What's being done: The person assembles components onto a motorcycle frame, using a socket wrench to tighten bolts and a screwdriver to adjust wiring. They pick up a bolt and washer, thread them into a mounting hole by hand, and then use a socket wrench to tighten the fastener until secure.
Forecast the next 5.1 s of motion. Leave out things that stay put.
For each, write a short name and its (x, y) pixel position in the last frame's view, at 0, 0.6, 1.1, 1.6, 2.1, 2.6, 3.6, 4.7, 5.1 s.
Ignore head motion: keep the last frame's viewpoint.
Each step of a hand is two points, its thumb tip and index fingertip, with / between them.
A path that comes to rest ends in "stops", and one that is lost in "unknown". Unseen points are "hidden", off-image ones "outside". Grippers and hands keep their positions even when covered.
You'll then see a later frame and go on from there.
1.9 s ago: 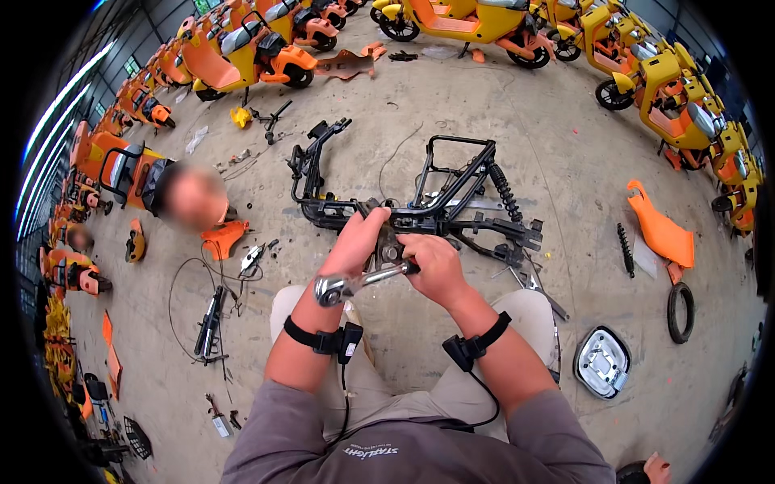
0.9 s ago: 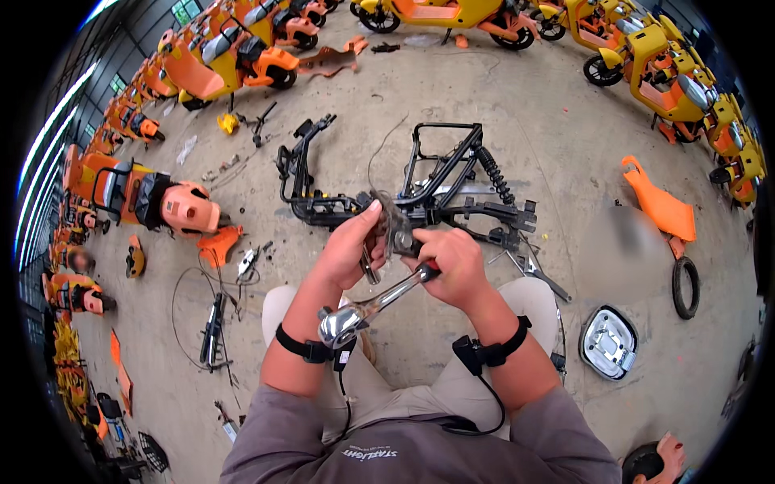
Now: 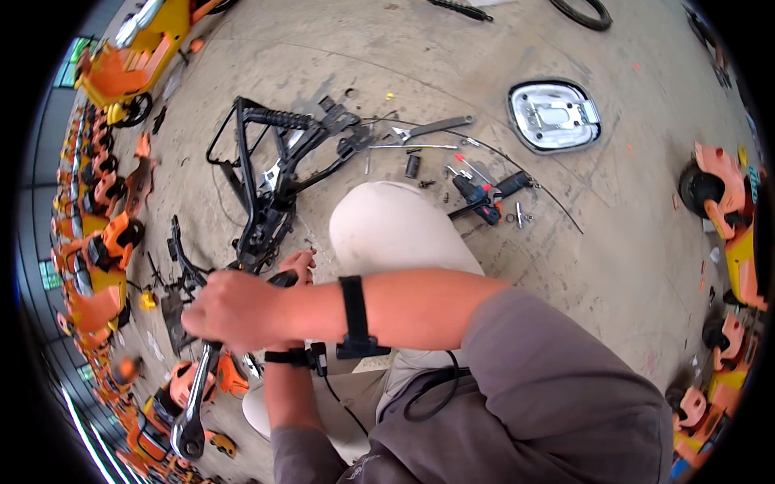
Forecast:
ratchet wrench with red handle: (203, 375) (189, 340) (179, 308) (238, 173) (254, 218) (272, 233) (284, 240) (285, 234) (291, 237)
dark metal kickstand bracket: (188, 317) (175, 282) (191, 274) (298, 221) (307, 247) (321, 260) (326, 270) (238, 369) (274, 388)
long chrome socket: hidden hidden hidden (264, 301) (237, 347) (286, 317) (296, 308) (243, 352) (224, 340)
left hand: (309, 254)/(313, 252) (337, 244)/(340, 246) (262, 249)/(275, 247) (264, 290)/(270, 296) (225, 331)/(238, 340) (285, 308)/(307, 310) (300, 299)/(321, 312) (232, 369)/(231, 355) (210, 331)/(223, 335)
right hand: (221, 334)/(212, 323) (207, 305)/(207, 290) (227, 285)/(220, 270) (243, 222)/(255, 209) (255, 249)/(267, 241) (264, 254)/(273, 259) (276, 262)/(286, 260) (275, 221)/(289, 227) (277, 232)/(288, 235)

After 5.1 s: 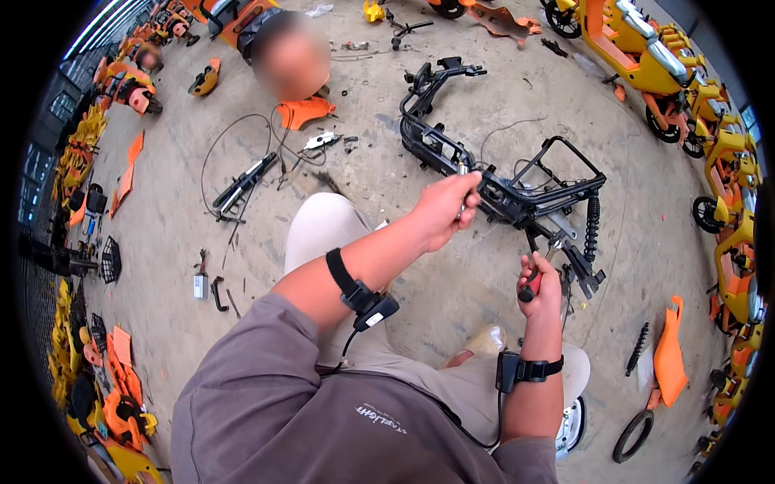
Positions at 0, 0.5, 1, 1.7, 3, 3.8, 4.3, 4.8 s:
ratchet wrench with red handle: (533, 264) (532, 247) (477, 242) (470, 244) (457, 314) (441, 320) (587, 240) (568, 252)
long chrome socket: (463, 188) (470, 217) (468, 229) (463, 233) hidden hidden (501, 161) (504, 201)
left hand: (477, 174)/(471, 191) (491, 210)/(497, 212) (483, 221)/(486, 225) (473, 224)/(475, 222) (426, 281)/(427, 277) (442, 285)/(441, 270) (505, 159)/(502, 145) (506, 183)/(511, 193)
right hand: (538, 251)/(534, 260) (508, 251)/(513, 256) (461, 267)/(470, 267) (459, 277)/(474, 276) (461, 318)/(459, 316) (448, 317)/(451, 314) (577, 282)/(584, 268) (540, 276)/(544, 273)

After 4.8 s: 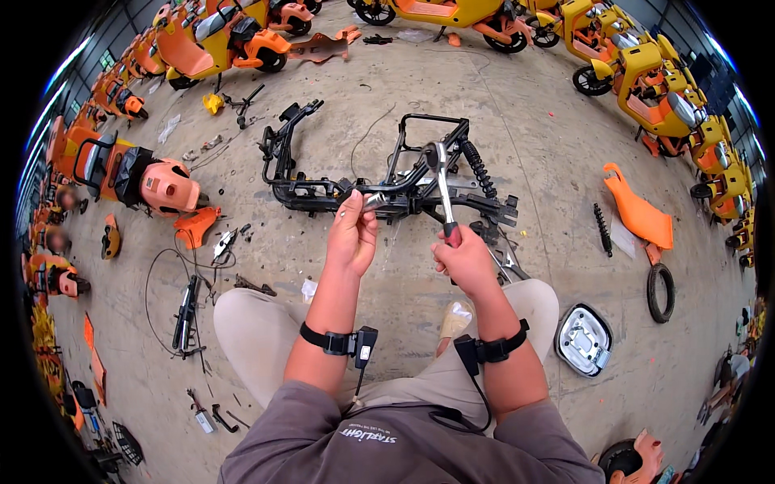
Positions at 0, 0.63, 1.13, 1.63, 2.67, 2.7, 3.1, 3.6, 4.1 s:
ratchet wrench with red handle: (447, 208) (410, 220) (410, 218) (408, 221) (403, 231) (403, 231) (406, 228) (408, 232) (417, 228)
long chrome socket: (361, 207) (349, 190) (343, 193) (347, 204) hidden hidden hidden hidden (374, 218)
left hand: (352, 192)/(363, 196) (346, 187)/(345, 183) (349, 188)/(353, 184) (345, 187)/(363, 192) (356, 199)/(361, 192) (356, 199)/(361, 192) (362, 194)/(368, 188) (370, 196)/(361, 214) (353, 167)/(345, 182)
right hand: (434, 244)/(440, 239) (417, 260)/(426, 247) (427, 255)/(434, 241) (433, 244)/(437, 231) (434, 248)/(434, 235) (434, 248)/(434, 235) (436, 248)/(437, 239) (435, 254)/(436, 245) (440, 254)/(440, 250)

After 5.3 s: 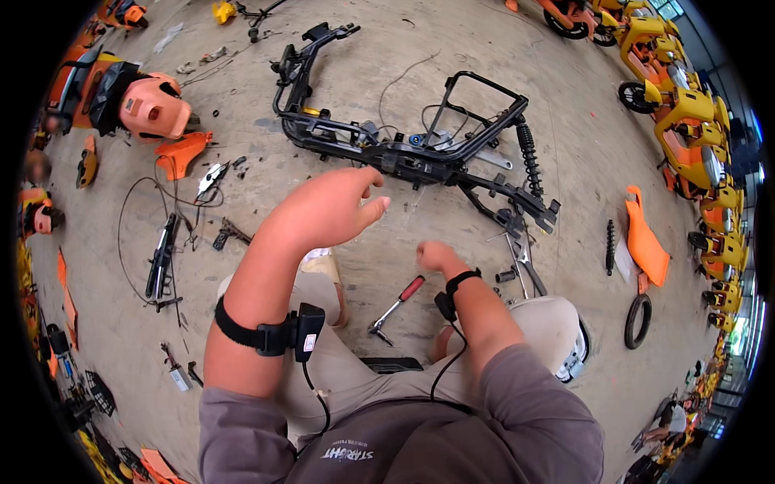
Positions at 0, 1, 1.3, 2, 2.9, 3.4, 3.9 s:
black scooter frame: (412, 163) (396, 162) (392, 161) (384, 160) (393, 168) (394, 188) (387, 202)
left hand: (381, 200)/(372, 185) (334, 152)/(325, 147) (280, 99)/(274, 100) (277, 63)/(259, 66) (259, 73)/(257, 83) (234, 105)/(236, 110) (241, 156)/(229, 149)
right hand: (421, 256)/(420, 254) (495, 173)/(500, 189) (496, 175)/(500, 190) (495, 179)/(501, 195) (497, 191)/(503, 208) (485, 219)/(492, 228) (461, 247)/(468, 251)

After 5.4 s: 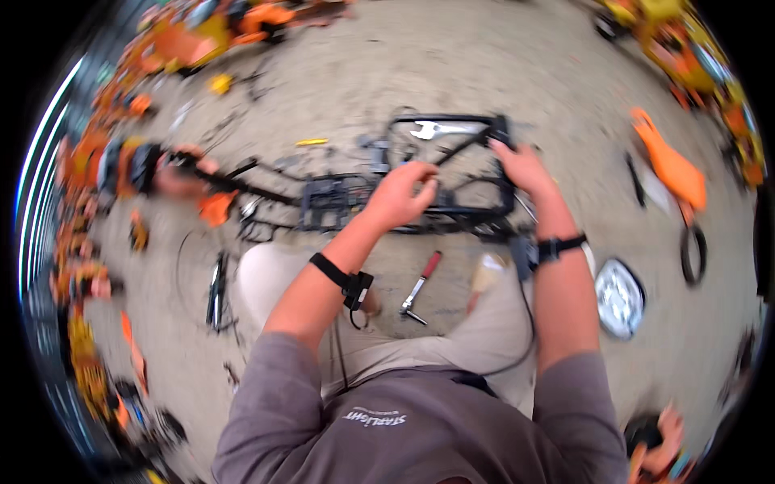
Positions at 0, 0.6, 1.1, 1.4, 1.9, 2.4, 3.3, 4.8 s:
black scooter frame: (387, 200) (390, 199) (399, 201) (393, 196) (367, 184) (391, 192) stops
left hand: (432, 183)/(433, 174) (262, 156)/(262, 151) (394, 175)/(386, 175) (389, 174)/(378, 163) (379, 176)/(366, 159) (385, 162)/(378, 145) (361, 182)/(360, 161) (324, 149)/(319, 148)
right hand: (493, 141)/(511, 155) (500, 143)/(517, 157) (500, 144)/(514, 151) (492, 128)/(505, 136) (423, 136)/(437, 120) (471, 150)/(481, 140) (454, 188)/(456, 156) (450, 272)/(440, 261)

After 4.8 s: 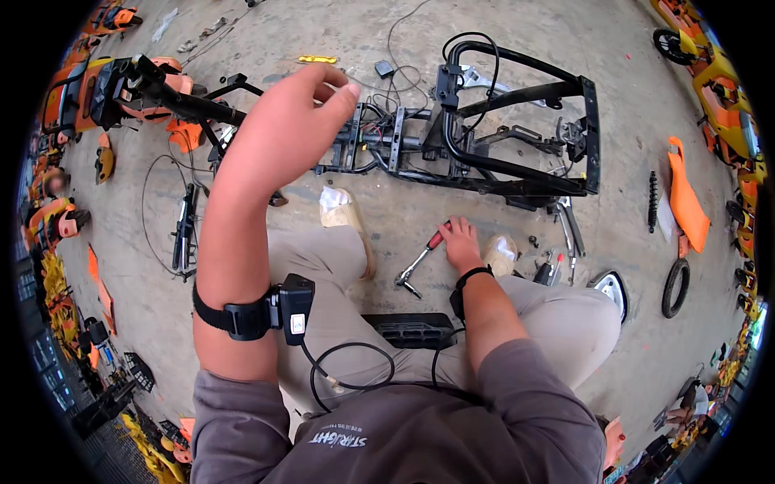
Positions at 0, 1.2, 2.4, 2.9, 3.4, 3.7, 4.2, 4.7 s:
ratchet wrench with red handle: (423, 254) (496, 238) (564, 130) (546, 87) (543, 78) (539, 86) (545, 76) (527, 82)
long chrome socket: (412, 290) (476, 260) (507, 91) (496, 38) (508, 34) (518, 46) hidden hidden
left hand: (352, 87)/(337, 82) (474, 132)/(456, 108) (419, 84)/(409, 60) (436, 69)/(417, 27) (433, 55)/(414, 13) (444, 51)/(446, 4) (461, 58)/(463, 22) (461, 45)/(451, 16)
right hand: (451, 240)/(442, 225) (518, 243)/(520, 237) (572, 186)/(577, 165) (559, 153)/(564, 134) (549, 136)/(554, 123) (543, 141)/(548, 131) (564, 123)/(576, 103) (550, 141)/(557, 112)

